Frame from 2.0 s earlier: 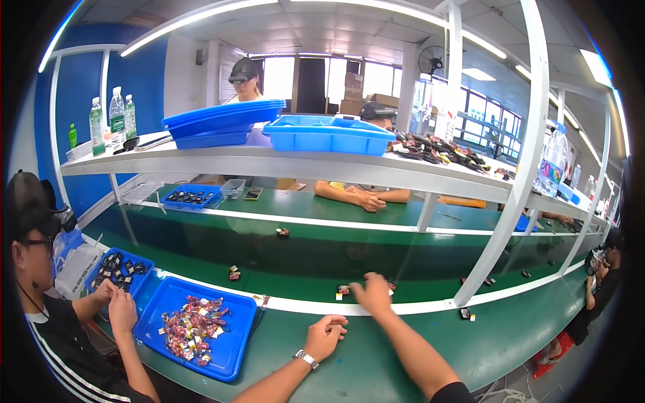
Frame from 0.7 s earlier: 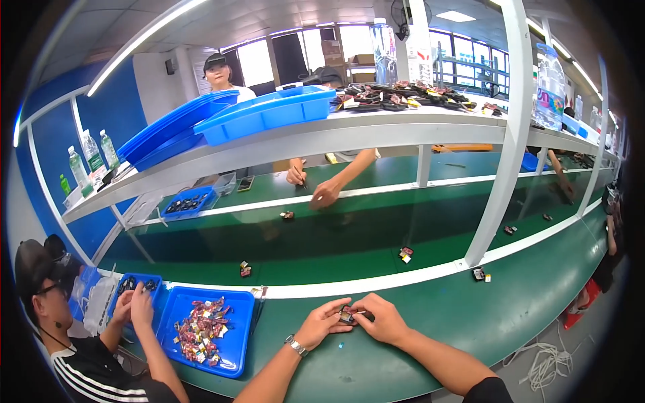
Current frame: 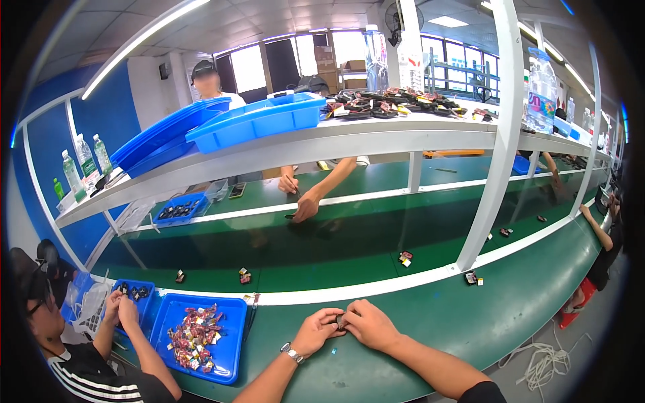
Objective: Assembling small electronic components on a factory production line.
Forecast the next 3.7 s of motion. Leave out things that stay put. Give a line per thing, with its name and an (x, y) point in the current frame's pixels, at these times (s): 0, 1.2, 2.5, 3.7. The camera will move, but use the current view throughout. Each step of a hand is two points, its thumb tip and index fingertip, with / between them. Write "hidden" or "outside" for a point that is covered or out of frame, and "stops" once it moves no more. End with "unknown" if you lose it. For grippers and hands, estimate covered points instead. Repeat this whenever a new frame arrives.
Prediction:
small black component with red wires: (342, 321) (342, 320) (324, 318) (320, 321)
left hand: (335, 325)/(342, 312) (333, 323)/(339, 312) (319, 325)/(321, 314) (314, 325)/(318, 314)
right hand: (348, 327)/(346, 321) (343, 327)/(340, 322) (325, 330)/(324, 324) (323, 329)/(320, 323)

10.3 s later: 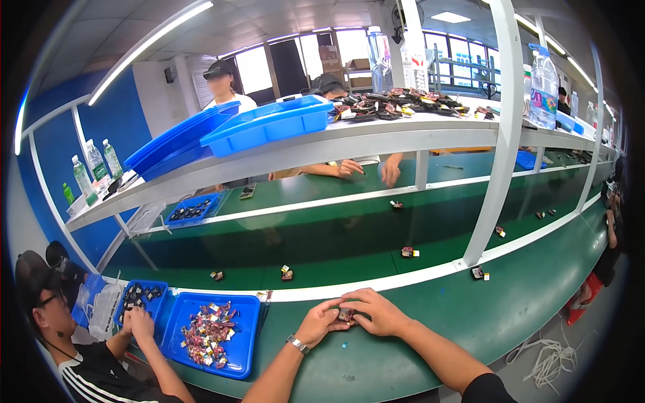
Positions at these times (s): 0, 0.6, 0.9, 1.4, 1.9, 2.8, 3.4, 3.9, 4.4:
small black component with red wires: (346, 314) (346, 312) (344, 313) (342, 314) (338, 313) (334, 311) stops
left hand: (338, 310)/(346, 303) (341, 317)/(346, 305) (342, 320)/(347, 307) (339, 317)/(343, 307) (336, 314)/(341, 307) (330, 316)/(333, 307) (333, 314)/(338, 306) (330, 312)/(335, 304) (329, 314)/(332, 305)
right hand: (355, 321)/(343, 305) (351, 321)/(348, 316) (350, 320)/(348, 316) (346, 320)/(345, 316) (343, 320)/(340, 315) (338, 321)/(333, 315) (340, 321)/(334, 315) (340, 317)/(338, 311) (337, 316)/(336, 311)

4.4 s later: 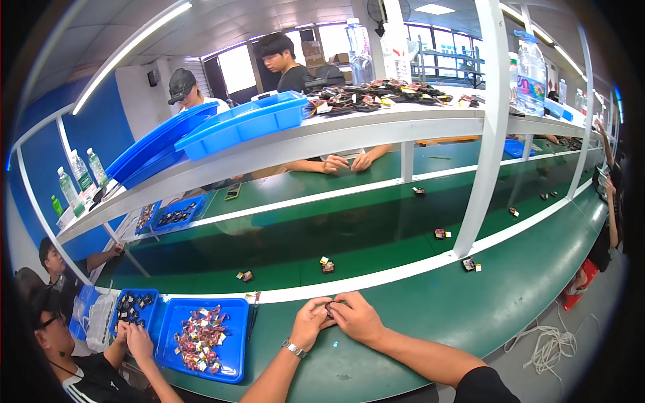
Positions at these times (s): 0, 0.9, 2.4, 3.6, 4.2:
small black component with red wires: (330, 310) (362, 256) (424, 239) stops
small black component with red wires: (326, 265) (326, 265) (322, 318) (326, 311) (331, 313)
right hand: (335, 312)/(334, 306) (361, 258)/(366, 241) (334, 314)/(333, 308) (341, 317)/(338, 313) (338, 321)/(334, 316)

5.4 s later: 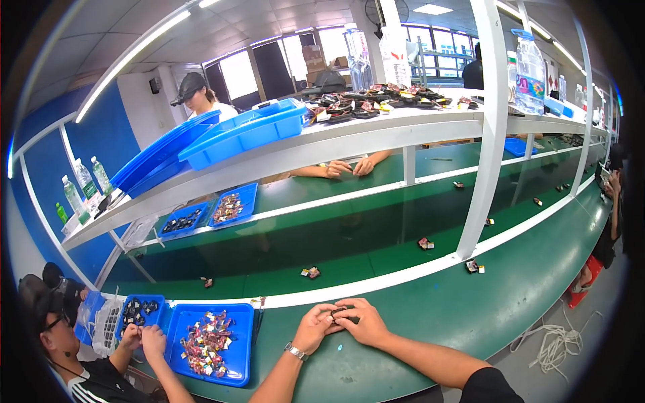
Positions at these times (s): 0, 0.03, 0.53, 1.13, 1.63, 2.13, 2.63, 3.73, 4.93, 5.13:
small black component with red wires: (335, 315) (334, 315) (335, 315) (328, 317) (331, 315) (332, 312) (331, 316) (338, 322) (400, 252) (400, 252)
small black component with red wires: (310, 272) (310, 272) (310, 272) (310, 272) (310, 272) (310, 272) (310, 272) (310, 272) (303, 341) (295, 346)
right hand: (340, 321)/(335, 316) (340, 321)/(335, 316) (337, 322)/(333, 315) (336, 323)/(333, 315) (337, 323)/(332, 316) (340, 317)/(336, 310) (339, 315)/(338, 310) (340, 315)/(339, 309) (347, 324)/(334, 301) (346, 325)/(333, 306)

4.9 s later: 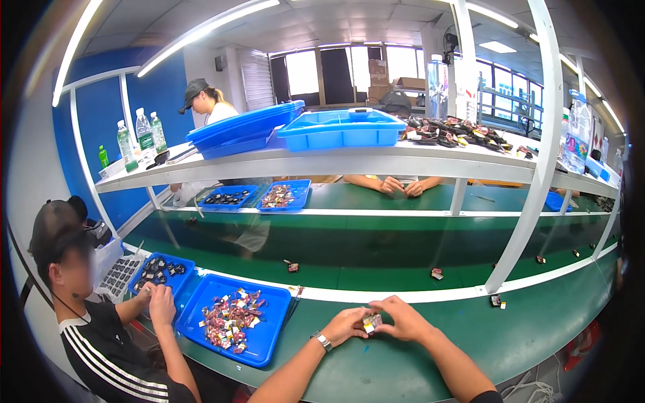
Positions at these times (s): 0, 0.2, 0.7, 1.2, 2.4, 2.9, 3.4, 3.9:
small black component with red wires: (372, 322) (366, 325) (374, 310) (390, 310) (396, 310) stops
left hand: (363, 310)/(374, 311) (364, 316)/(372, 313) (364, 320)/(369, 309) (367, 324)/(371, 312) (362, 320)/(367, 312) stops
right hand: (377, 329)/(372, 304) (376, 329)/(370, 308) (373, 323)/(372, 317) (374, 322)/(374, 320) (367, 327)/(367, 322) (369, 326)/(368, 319) stops

